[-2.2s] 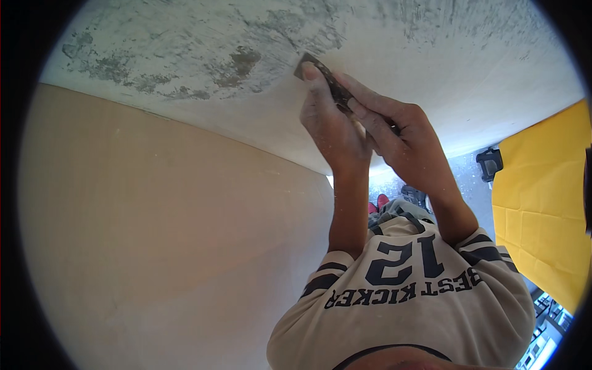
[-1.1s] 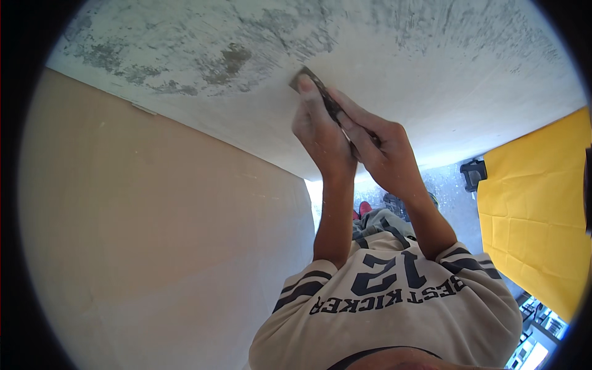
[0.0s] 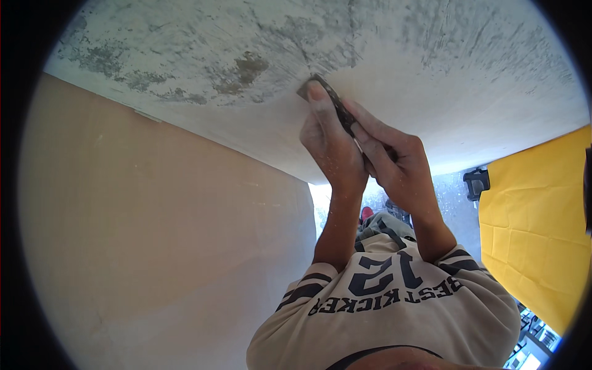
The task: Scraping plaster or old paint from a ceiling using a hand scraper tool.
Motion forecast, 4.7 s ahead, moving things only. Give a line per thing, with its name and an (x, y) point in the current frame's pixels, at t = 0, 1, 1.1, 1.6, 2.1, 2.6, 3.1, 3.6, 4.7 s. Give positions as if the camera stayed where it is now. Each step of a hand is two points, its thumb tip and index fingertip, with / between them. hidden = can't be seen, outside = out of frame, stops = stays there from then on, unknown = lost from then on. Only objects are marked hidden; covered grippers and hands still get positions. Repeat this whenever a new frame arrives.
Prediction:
metal hand scraper: (345, 117) (343, 126) (341, 125) (329, 116) (332, 114) (328, 113) (362, 115) (367, 104) (370, 134)
left hand: (310, 90)/(346, 118) (311, 101)/(346, 128) (308, 99)/(343, 126) (297, 92)/(331, 117) (305, 90)/(337, 122) (297, 90)/(332, 119) (335, 90)/(366, 125) (339, 81)/(366, 118) (350, 122)/(375, 138)
right hand: (360, 136)/(349, 104) (361, 141)/(348, 110) (358, 141)/(345, 111) (346, 134)/(333, 105) (352, 134)/(340, 106) (351, 139)/(337, 108) (379, 139)/(368, 108) (384, 131)/(372, 99) (383, 158)/(373, 127)

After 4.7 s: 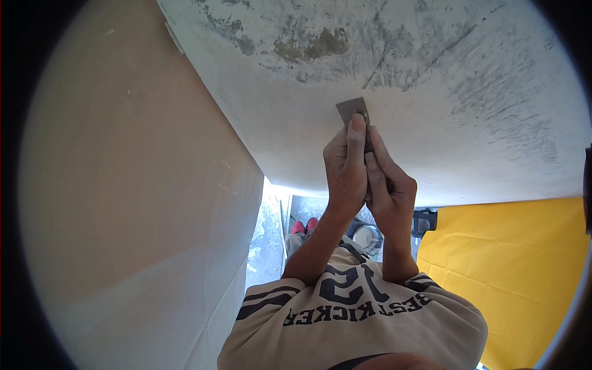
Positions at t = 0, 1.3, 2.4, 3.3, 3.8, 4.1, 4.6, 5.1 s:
metal hand scraper: (366, 139) (356, 138) (354, 128) (360, 126) (381, 120) (392, 114) (396, 101) (402, 102)
left hand: (353, 121)/(369, 144) (343, 115)/(354, 141) (337, 106)/(352, 134) (363, 98)/(369, 114) (356, 74)/(388, 99) (376, 69)/(403, 102) (388, 53)/(398, 97) (404, 59)/(406, 106)
right hand: (370, 165)/(370, 134) (356, 162)/(358, 131) (358, 160)/(353, 131) (375, 145)/(373, 109) (394, 156)/(395, 117) (409, 142)/(408, 108) (412, 128)/(405, 99) (417, 131)/(408, 100)

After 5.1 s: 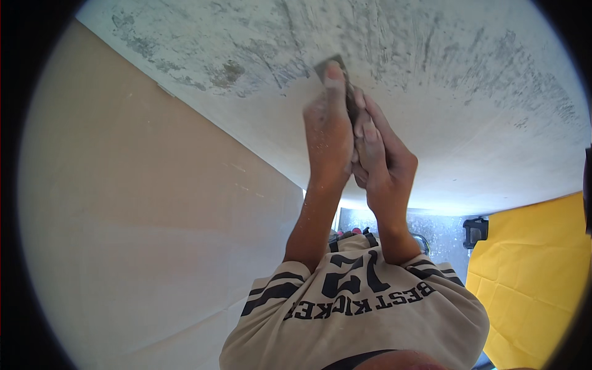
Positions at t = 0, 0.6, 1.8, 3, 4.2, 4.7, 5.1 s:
metal hand scraper: (351, 106) (351, 128) (343, 104) (343, 123) (363, 127) (371, 99) (364, 122)
left hand: (331, 69)/(359, 109) (325, 100)/(355, 117) (313, 73)/(344, 90) (314, 85)/(341, 98) (329, 89)/(366, 109) (332, 101)/(367, 98) (336, 84)/(373, 98)
right hand: (373, 129)/(366, 103) (370, 145)/(365, 121) (366, 136)/(363, 107) (356, 145)/(358, 115) (376, 167)/(379, 130) (378, 142)/(378, 112) (370, 148)/(379, 109)

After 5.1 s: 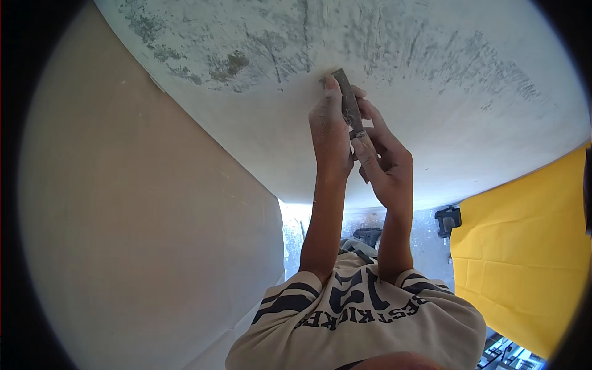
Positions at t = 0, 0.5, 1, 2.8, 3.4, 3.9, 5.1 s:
metal hand scraper: (353, 118) (349, 122) (341, 127) (341, 130) (349, 124) (353, 122) (343, 118)
left hand: (326, 82)/(359, 96) (322, 88)/(355, 114) (314, 90)/(347, 124) (313, 94)/(347, 97) (329, 90)/(356, 107) (332, 88)/(360, 107) (325, 83)/(351, 110)
right hand: (360, 144)/(367, 106) (359, 141)/(361, 112) (352, 143)/(348, 118) (354, 149)/(353, 115) (359, 146)/(361, 112) (362, 145)/(366, 111) (352, 141)/(356, 111)

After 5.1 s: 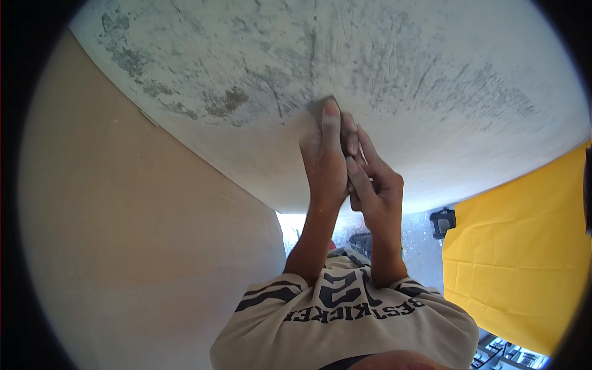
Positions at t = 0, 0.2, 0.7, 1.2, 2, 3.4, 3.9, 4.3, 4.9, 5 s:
right hand: (352, 163)/(356, 131) (349, 161)/(352, 130) (352, 167)/(355, 133) (354, 167)/(358, 134) (359, 172)/(362, 138) (353, 173)/(356, 141) (346, 172)/(350, 140) (345, 174)/(349, 142) (347, 166)/(352, 131) (348, 169)/(352, 136)

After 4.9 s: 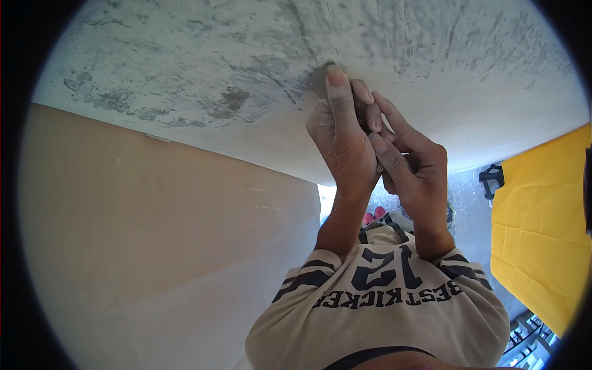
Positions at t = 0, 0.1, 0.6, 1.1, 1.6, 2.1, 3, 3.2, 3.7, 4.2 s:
metal hand scraper: (362, 115) (367, 124) (366, 125) (355, 141) (351, 139) (351, 139) (345, 129) (345, 125) (355, 131) (360, 129)
left hand: (331, 80)/(368, 104) (334, 82)/(369, 107) (328, 84)/(372, 111) (316, 101)/(361, 125) (312, 100)/(358, 125) (316, 103)/(358, 127) (311, 96)/(354, 120) (310, 90)/(354, 117) (323, 92)/(363, 120) (336, 89)/(368, 119)
right hand: (379, 142)/(379, 102) (381, 146)/(380, 107) (381, 146)/(380, 107) (370, 160)/(370, 121) (367, 160)/(367, 121) (364, 156)/(363, 118) (365, 153)/(362, 115) (364, 151)/(362, 112) (372, 154)/(371, 117) (373, 152)/(374, 118)

